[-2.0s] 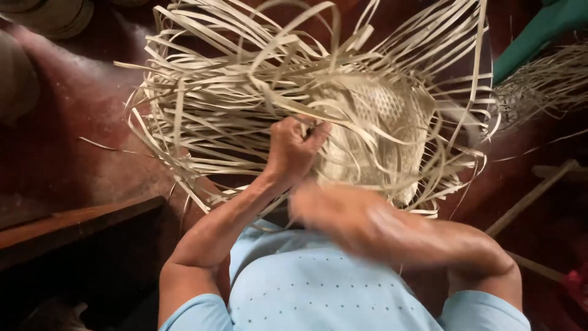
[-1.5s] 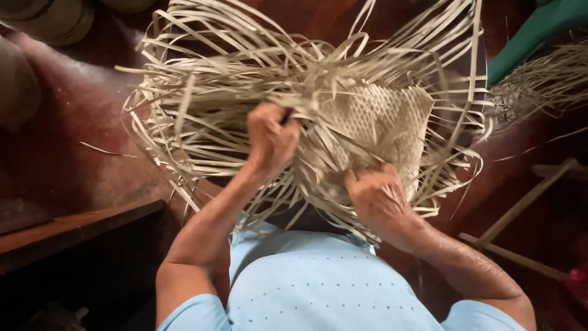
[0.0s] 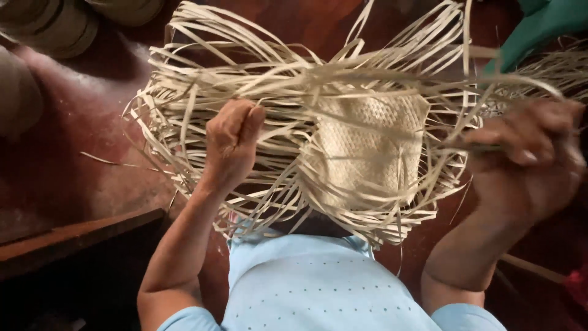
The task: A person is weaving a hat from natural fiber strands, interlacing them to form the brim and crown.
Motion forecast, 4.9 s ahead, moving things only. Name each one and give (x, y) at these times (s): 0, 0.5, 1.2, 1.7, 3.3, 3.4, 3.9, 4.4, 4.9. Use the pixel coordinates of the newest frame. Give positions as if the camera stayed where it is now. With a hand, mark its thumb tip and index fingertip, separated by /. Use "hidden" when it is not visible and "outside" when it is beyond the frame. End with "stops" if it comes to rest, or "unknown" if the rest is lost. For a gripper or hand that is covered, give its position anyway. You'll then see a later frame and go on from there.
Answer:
left hand: (261, 113)/(257, 133) (353, 229)/(335, 176) outside (237, 146)/(245, 139) (321, 142)/(298, 161) (318, 137)/(293, 154) (293, 131)/(287, 165) (260, 214)/(276, 233) (259, 171)/(308, 187)
right hand: (570, 114)/(568, 128) (477, 129)/(434, 150) (546, 79)/(541, 71) (396, 161)/(379, 134) (358, 142)/(357, 134) (367, 134)/(365, 130) (523, 101)/(524, 105) (328, 208)/(334, 150) (336, 225)/(336, 168)

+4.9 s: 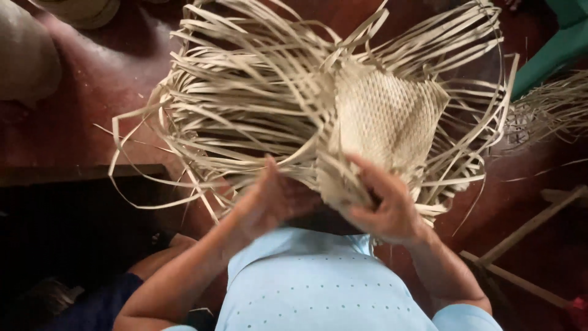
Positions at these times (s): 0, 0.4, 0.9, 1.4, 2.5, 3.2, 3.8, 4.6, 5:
partly woven straw hat: (367, 124) (384, 128) (410, 133) (395, 115) (354, 108) (351, 99) (352, 97) (352, 97) (348, 101)
left hand: (266, 151)/(315, 175) (290, 70)/outside outside (320, 95)/(326, 95) (297, 93)/(302, 101) (288, 144)/(298, 131) (201, 133)/(204, 146) (238, 144)/(235, 139) (282, 138)/(274, 119)
right hand: (340, 212)/(346, 155) (332, 229)/(325, 193) (326, 200)/(318, 164) (320, 179)/(322, 149) (396, 154)/(435, 126) (403, 123)/(420, 99) (413, 119)/(429, 97) (412, 120)/(423, 97) (417, 134)/(443, 101)

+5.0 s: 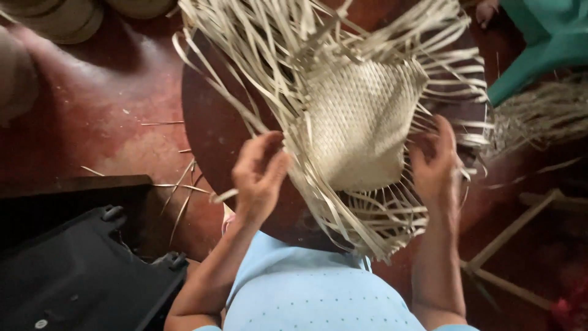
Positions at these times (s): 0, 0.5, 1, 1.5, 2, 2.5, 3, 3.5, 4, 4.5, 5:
left hand: (289, 154)/(280, 136) (286, 137)/(296, 129) (313, 130)/(312, 123) (312, 122)/(300, 114) (311, 108)/(307, 112) (293, 146)/(301, 124) outside (289, 134)/(278, 131) (292, 138)/(287, 145) (291, 137)/(286, 143) (288, 138)/(282, 150)
right hand: (415, 148)/(439, 118) (314, 180)/(331, 194) (308, 181)/(324, 195) (316, 125)/(303, 111) (305, 133)/(301, 127) (307, 135)/(301, 130) (314, 129)/(307, 127) (309, 158)/(317, 139) (310, 154)/(314, 135) (283, 122)/(282, 126) (275, 115)/(272, 118)

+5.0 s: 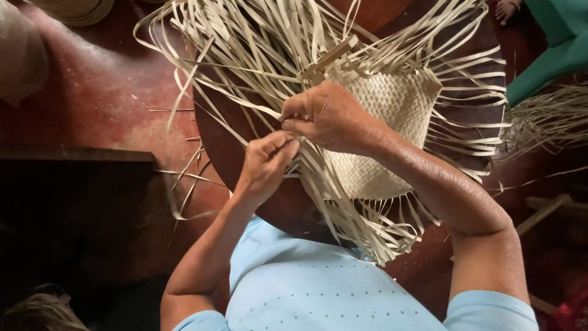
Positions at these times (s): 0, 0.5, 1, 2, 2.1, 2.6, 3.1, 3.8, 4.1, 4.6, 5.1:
left hand: (299, 146)/(292, 158) (310, 139)/(310, 149) (311, 141)/(312, 142) (313, 142)/(310, 147) (313, 143)/(311, 147) (304, 138)/(303, 153) (313, 135)/(314, 143) (310, 133)/(306, 147) (318, 136)/(315, 143) (309, 132)/(306, 143) (310, 131)/(309, 142)
right hand: (287, 125)/(284, 127) (302, 166)/(311, 165) (328, 155)/(330, 157) (313, 134)/(286, 126) (309, 134)/(287, 124) (312, 161)/(316, 164) (327, 151)/(342, 151) (335, 146)/(328, 154) (319, 131)/(298, 128) (305, 123)/(318, 131) (310, 124)/(305, 126)

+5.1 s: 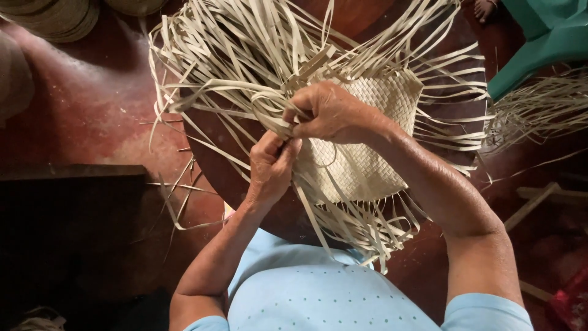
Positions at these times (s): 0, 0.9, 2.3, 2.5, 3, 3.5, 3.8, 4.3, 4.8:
left hand: (299, 135)/(299, 147) (307, 140)/(299, 147) (310, 138)/(309, 140) (317, 138)/(314, 143) (303, 131)/(299, 142) (301, 124)/(296, 147) (310, 130)/(306, 135) (307, 134)/(306, 136) (303, 129)/(301, 131)
right hand: (298, 128)/(294, 131) (317, 175)/(322, 174) (320, 134)/(321, 148) (303, 140)/(306, 147) (302, 124)/(314, 126) (321, 152)/(326, 155) (403, 117)/(424, 102) (388, 157)/(391, 153) (336, 182)/(344, 183)

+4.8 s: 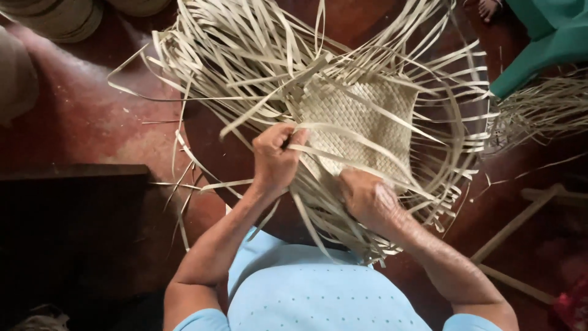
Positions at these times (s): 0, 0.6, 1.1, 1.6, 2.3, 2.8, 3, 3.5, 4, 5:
left hand: (302, 132)/(300, 134) (220, 109)/(197, 108) (262, 142)/(236, 161) (308, 126)/(299, 122) (304, 121)/(302, 123) (270, 168)/(285, 149) (126, 226)/(112, 234) (184, 161)/(168, 153) (285, 149)/(284, 158) (286, 141)/(282, 142)
right hand: (335, 185)/(344, 186) (335, 168)/(333, 180) (332, 170)/(319, 176) (309, 137)/(297, 117) (294, 154)/(290, 150) (292, 172)/(282, 175) (300, 162)/(296, 164) (327, 143)/(330, 148) (309, 174)/(323, 176) (284, 127)/(276, 134)

